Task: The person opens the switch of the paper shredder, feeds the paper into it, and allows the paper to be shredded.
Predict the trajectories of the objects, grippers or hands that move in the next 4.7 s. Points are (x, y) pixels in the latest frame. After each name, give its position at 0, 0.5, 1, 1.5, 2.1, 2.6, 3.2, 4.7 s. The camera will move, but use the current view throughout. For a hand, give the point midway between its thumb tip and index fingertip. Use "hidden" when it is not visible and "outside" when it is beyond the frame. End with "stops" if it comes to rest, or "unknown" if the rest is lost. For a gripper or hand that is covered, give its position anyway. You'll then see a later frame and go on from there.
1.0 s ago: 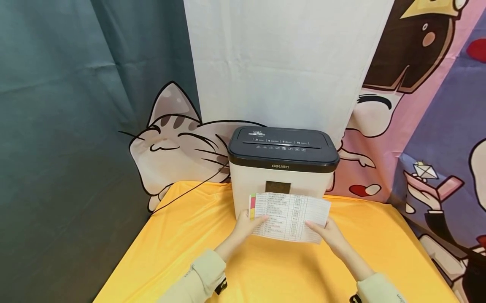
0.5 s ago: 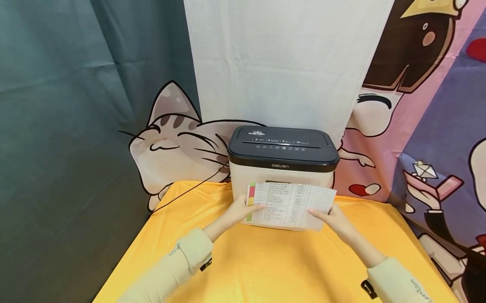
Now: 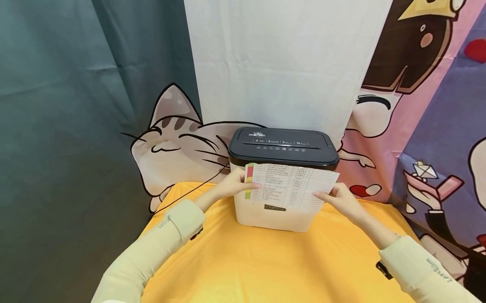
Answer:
printed paper sheet with colored edge: (289, 187) (288, 163) (292, 132) (289, 124) (287, 125) (286, 129) (286, 138) hidden
left hand: (261, 185) (255, 166) (257, 131) (256, 121) (255, 122) (252, 118) (252, 128) (253, 136)
right hand: (312, 191) (317, 168) (322, 136) (322, 131) (322, 132) (320, 136) (320, 137) (316, 142)

